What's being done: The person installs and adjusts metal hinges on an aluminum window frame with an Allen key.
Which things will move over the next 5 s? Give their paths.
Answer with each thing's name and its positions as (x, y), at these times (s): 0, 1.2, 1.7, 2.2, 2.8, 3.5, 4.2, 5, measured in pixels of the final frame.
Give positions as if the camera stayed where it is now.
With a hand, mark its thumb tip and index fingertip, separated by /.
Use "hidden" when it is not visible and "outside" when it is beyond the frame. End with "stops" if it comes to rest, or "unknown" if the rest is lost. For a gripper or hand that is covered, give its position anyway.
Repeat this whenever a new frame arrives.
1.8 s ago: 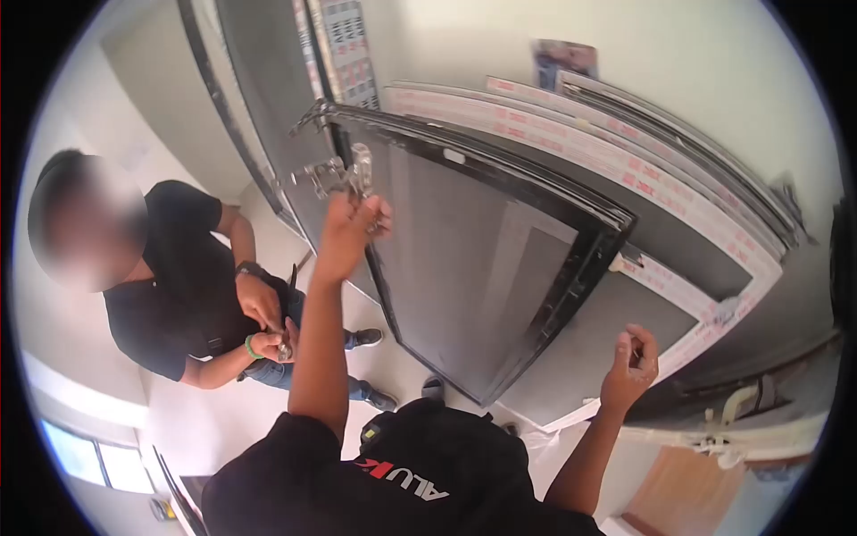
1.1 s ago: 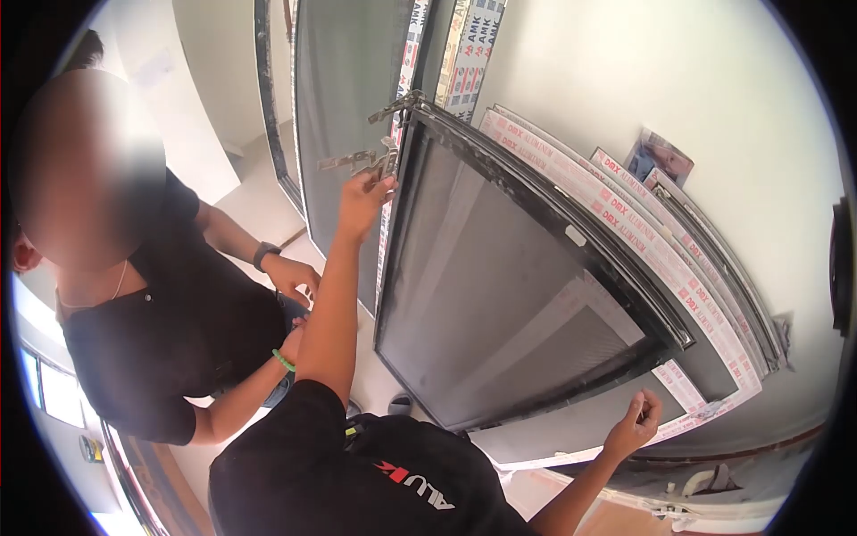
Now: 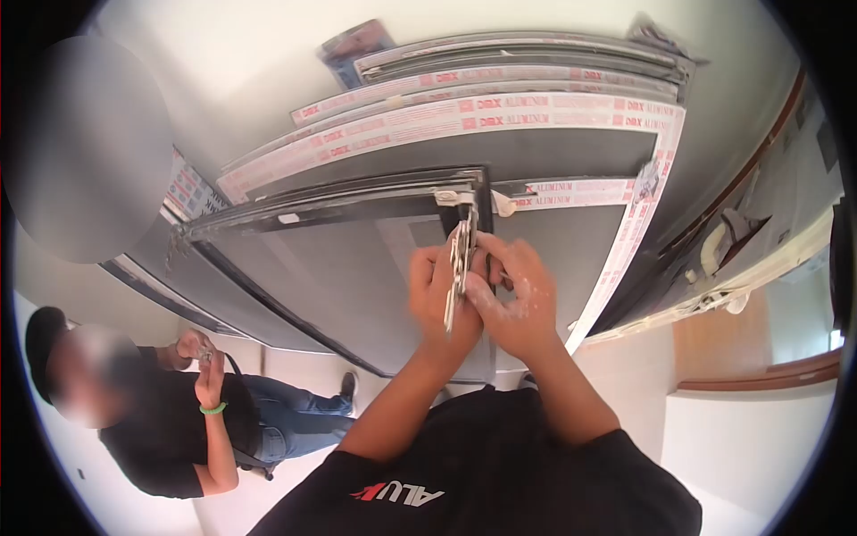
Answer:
silver metal hinge with slotted arm: (459, 261) (474, 253) (470, 258) (469, 268) (458, 264) (499, 255) (503, 260) (506, 254)
left hand: (479, 267)/(462, 229) (484, 219)/(463, 178) (498, 279)/(479, 191) (497, 275)/(477, 197) (492, 253)/(480, 182) (493, 262)/(501, 200) (513, 292)/(494, 202) (521, 291)/(491, 191)
right hand: (466, 280)/(480, 240) (485, 259)/(504, 238) (488, 265)/(495, 244) (493, 282)/(502, 259) (496, 281)/(496, 260) (486, 260)/(485, 250) (494, 260)/(490, 250) (491, 254)/(490, 240)

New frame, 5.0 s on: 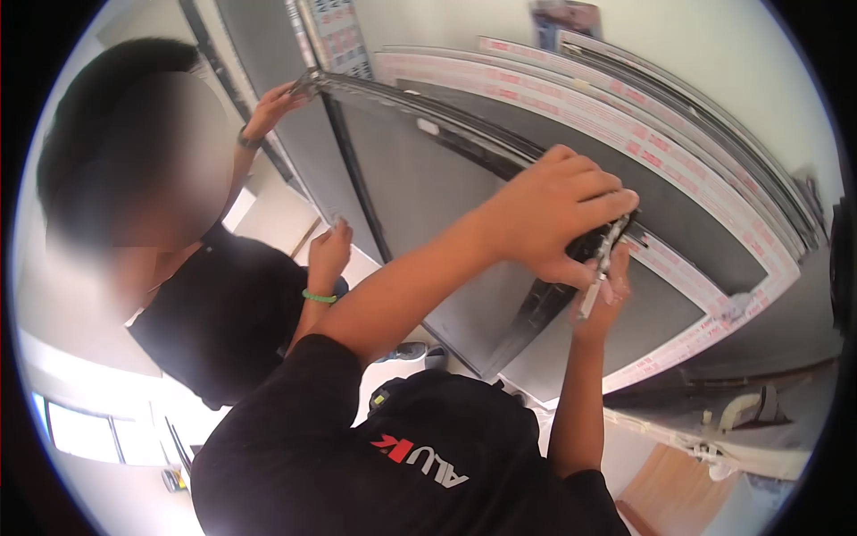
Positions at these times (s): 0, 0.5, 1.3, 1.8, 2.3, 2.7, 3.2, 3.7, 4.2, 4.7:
silver metal hinge with slotted arm: (603, 261) (592, 261) (576, 247) (575, 242) (565, 257) (507, 311) (512, 291) (525, 295) (688, 99) (677, 113)
silver metal hinge with round holes: (350, 201) (350, 201) (350, 201) (350, 201) (350, 201) (350, 201) (350, 201) (350, 201) (350, 201) (564, 284)
left hand: (599, 298)/(631, 198) (594, 323)/(653, 226) (598, 310)/(635, 209) (619, 300)/(634, 210) (580, 298)/(616, 226) (535, 325)/(565, 280) (527, 318)/(547, 247) (461, 362)/(470, 254) (506, 318)/(503, 231) (544, 326)/(568, 275)
right hand: (587, 255)/(592, 244) (592, 263)/(587, 248) (588, 271)/(586, 256) (580, 273)/(602, 248) (562, 284)/(589, 273) (512, 335)/(533, 328) (518, 327)/(534, 334) (544, 326)/(564, 334) (711, 115)/(719, 133) (696, 134)/(712, 141)

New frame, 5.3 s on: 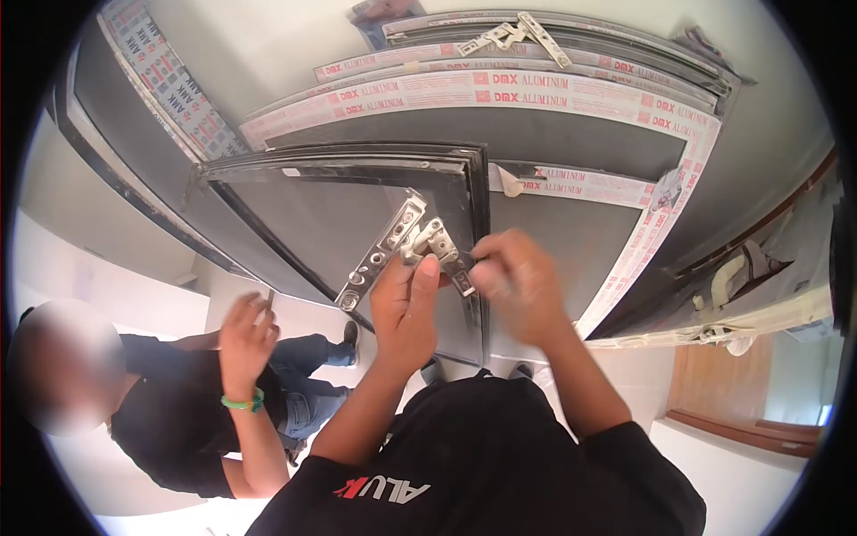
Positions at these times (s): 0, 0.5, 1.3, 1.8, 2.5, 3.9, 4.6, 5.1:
silver metal hinge with round holes: (408, 245) (449, 262) (491, 223) (487, 193) (508, 186) (482, 189) (481, 188) (467, 194)
left hand: (430, 264)/(438, 233) (474, 314)/(462, 255) (477, 181)/(486, 161) (491, 152)/(470, 142) (527, 118)/(510, 150) (469, 205)/(483, 155) (469, 220)/(494, 147) (462, 222)/(491, 158)
right hand: (469, 272)/(481, 256) (452, 288)/(463, 277) (488, 242)/(497, 225) (476, 219)/(492, 202) (479, 215)/(495, 199) (467, 216)/(480, 198) (451, 230)/(477, 193) (474, 235)/(480, 208)

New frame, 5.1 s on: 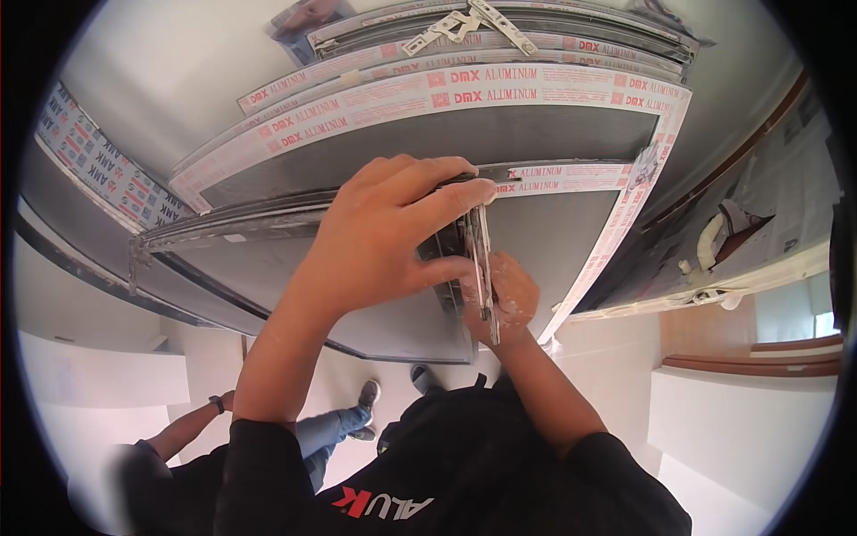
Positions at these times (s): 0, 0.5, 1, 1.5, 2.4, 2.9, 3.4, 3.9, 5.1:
silver metal hinge with round holes: (481, 255) (477, 256) (456, 262) (450, 258) (453, 259) (451, 260) (443, 260) (458, 255) (450, 260)
left hand: (459, 266)/(488, 188) (457, 264)/(480, 193) (474, 270)/(490, 193) (482, 281)/(485, 199) (481, 281)/(493, 215) (475, 276)/(482, 216) (477, 272)/(486, 170) (475, 236)/(479, 152) (462, 248)/(464, 161)
right hand: (466, 269)/(469, 239) (461, 275)/(467, 247) (452, 281)/(477, 245) (463, 277)/(480, 264) (462, 278)/(478, 266) (464, 284)/(476, 266) (474, 285)/(475, 264) (485, 246)/(486, 217) (469, 239)/(474, 217)

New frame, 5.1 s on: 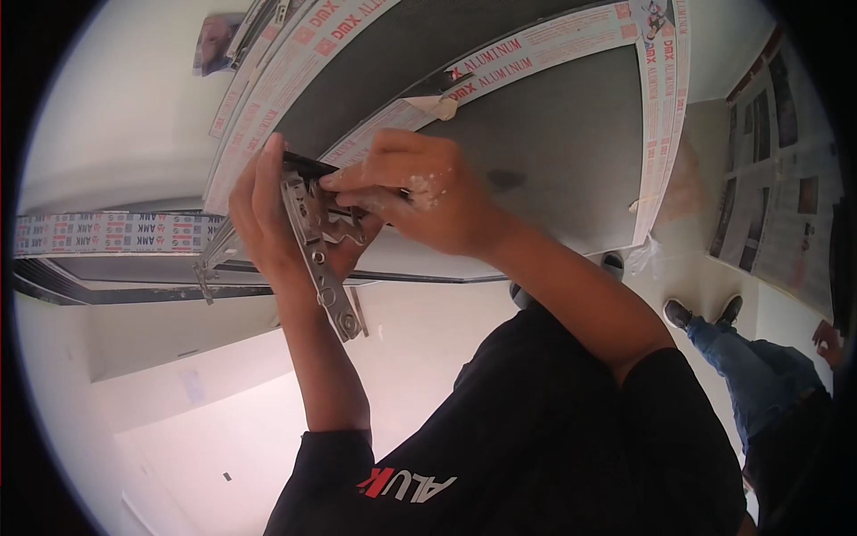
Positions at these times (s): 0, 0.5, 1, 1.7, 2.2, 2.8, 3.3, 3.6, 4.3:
silver metal hinge with round holes: (321, 239) (396, 195) (448, 149) (452, 147) (372, 193) (385, 205) (357, 210) (352, 223) (352, 235)
left hand: (376, 201)/(271, 141) (361, 197)/(262, 146) (359, 197)/(270, 134) (355, 202)/(280, 152) (382, 202)/(313, 125) (414, 182)/(313, 118) (402, 185)/(296, 126) (395, 189)/(304, 141) (398, 194)/(304, 156)
right hand: (350, 201)/(330, 182) (365, 190)/(350, 175) (392, 169)/(377, 158) (393, 176)/(381, 167) (402, 178)/(366, 164) (427, 178)/(374, 174) (433, 168)/(370, 178) (421, 194)/(367, 193) (359, 185)/(337, 170)

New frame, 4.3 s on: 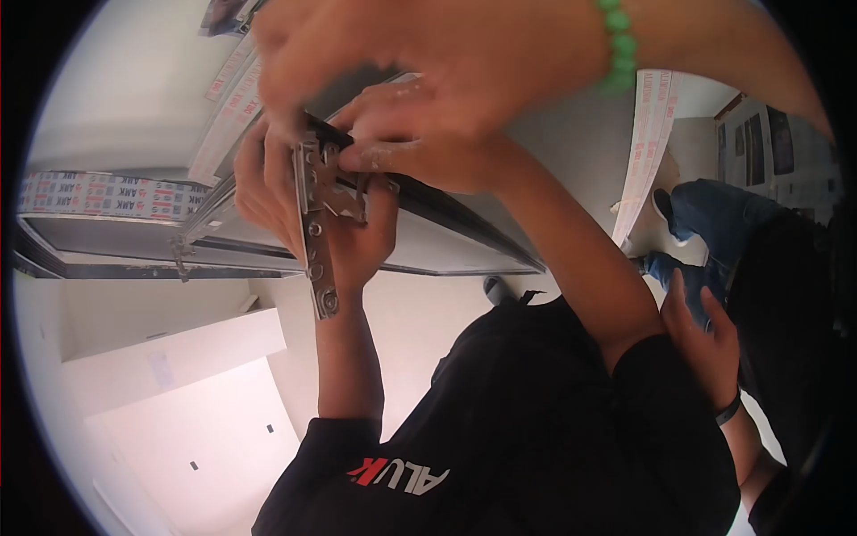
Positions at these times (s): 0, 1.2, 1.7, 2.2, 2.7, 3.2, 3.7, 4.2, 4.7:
small thin Allen key: hidden (544, 275) (595, 278) (588, 288) (575, 281) (554, 283) (522, 315) (554, 306) (566, 305)
left hand: (383, 170)/(287, 117) (287, 160)/(235, 132) (286, 159)/(238, 132) unknown
right hand: (341, 152)/(319, 133) (562, 254)/(555, 240) (590, 287)/(587, 265) (591, 315)/(588, 293) (584, 287)/(585, 273) (586, 288)/(588, 276) (543, 330)/(545, 304) (567, 321)/(568, 311) (573, 320)/(576, 304)

